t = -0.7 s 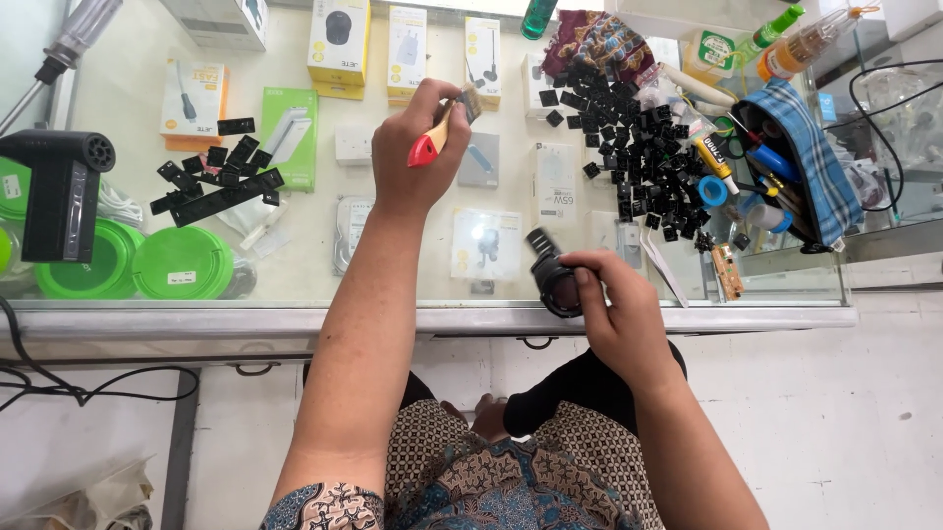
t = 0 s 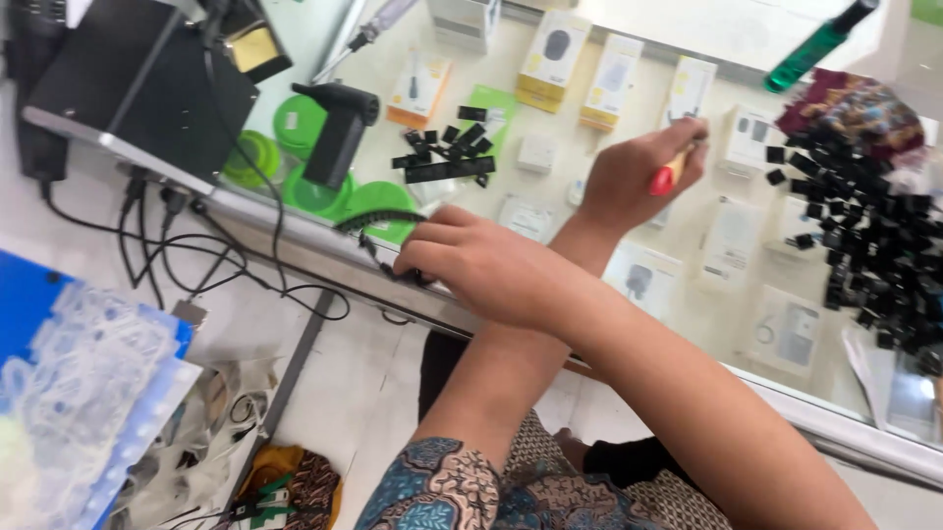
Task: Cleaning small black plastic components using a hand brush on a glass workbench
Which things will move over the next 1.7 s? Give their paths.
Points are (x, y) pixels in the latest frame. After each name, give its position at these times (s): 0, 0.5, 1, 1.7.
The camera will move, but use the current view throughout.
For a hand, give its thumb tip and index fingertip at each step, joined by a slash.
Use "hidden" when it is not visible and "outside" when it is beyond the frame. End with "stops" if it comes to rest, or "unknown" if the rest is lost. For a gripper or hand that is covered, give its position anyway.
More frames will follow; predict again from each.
small brush with red and yellow handle: (676, 163) (689, 179) (687, 177) (684, 164)
black wristwatch: (390, 243) (129, 67) (39, 29) hidden
left hand: (701, 152)/(703, 133) (703, 160)/(702, 151) (667, 156)/(672, 157) (712, 166)/(725, 139)
right hand: (417, 271)/(403, 270) (218, 100)/(149, 87) (154, 45)/(45, 46) (851, 325)/(849, 302)

